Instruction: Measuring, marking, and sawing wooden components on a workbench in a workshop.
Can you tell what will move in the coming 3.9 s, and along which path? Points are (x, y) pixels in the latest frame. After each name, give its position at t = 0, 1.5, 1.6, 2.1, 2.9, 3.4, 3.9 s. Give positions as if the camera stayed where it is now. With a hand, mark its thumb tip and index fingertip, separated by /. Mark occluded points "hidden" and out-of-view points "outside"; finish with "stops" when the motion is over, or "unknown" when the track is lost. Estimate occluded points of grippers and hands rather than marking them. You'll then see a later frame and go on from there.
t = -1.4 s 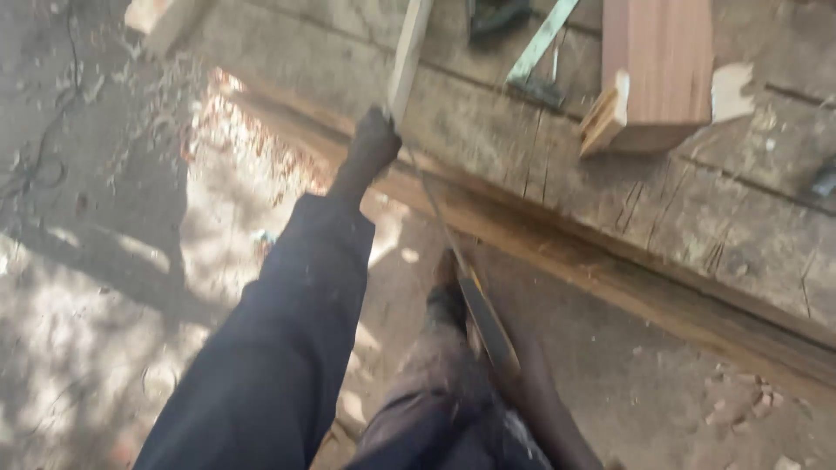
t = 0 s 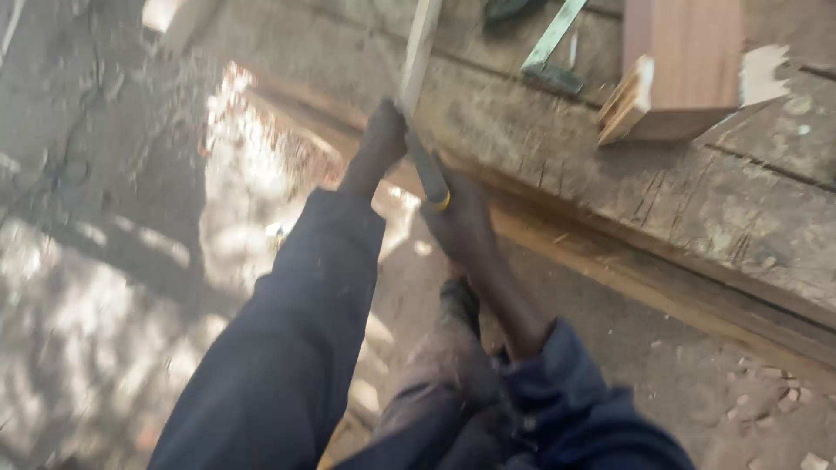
handsaw with black and yellow handle: (408, 133) (457, 220) (419, 127) (430, 166) (426, 157) (411, 128) (398, 110)
right hand: (420, 214)/(432, 167) (484, 302)/(474, 278) (448, 223)/(438, 187) (457, 251)/(455, 212) (449, 241)/(443, 195) (434, 209)/(429, 158) (426, 185)/(425, 133)

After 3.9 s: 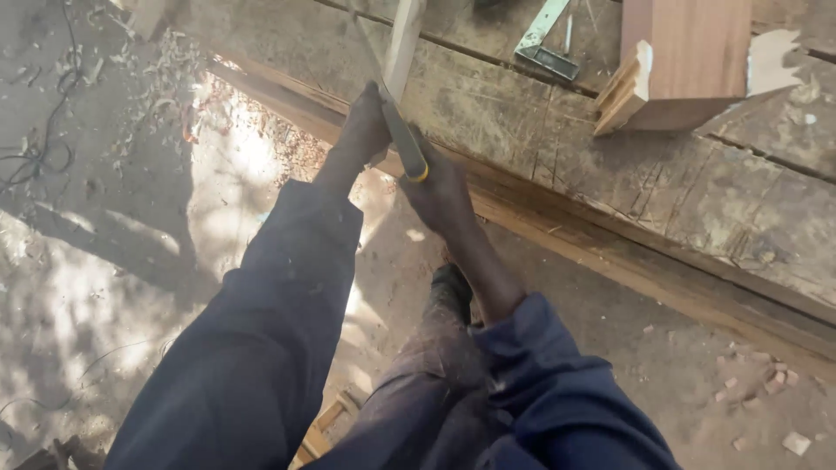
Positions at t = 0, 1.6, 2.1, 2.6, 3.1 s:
handsaw with black and yellow handle: (387, 102) (397, 111) (439, 186) (453, 208) (408, 97)
long pale wooden strip: (404, 44) (401, 24) (407, 17) outside outside
left hand: (393, 104)/(382, 100) (389, 97)/(382, 93) (389, 102)/(385, 97) (387, 100)/(386, 99) (384, 119)/(378, 93)
right hand: (419, 181)/(416, 126) (417, 192)/(420, 150) (451, 264)/(458, 243) (475, 297)/(473, 292) (451, 209)/(457, 208)

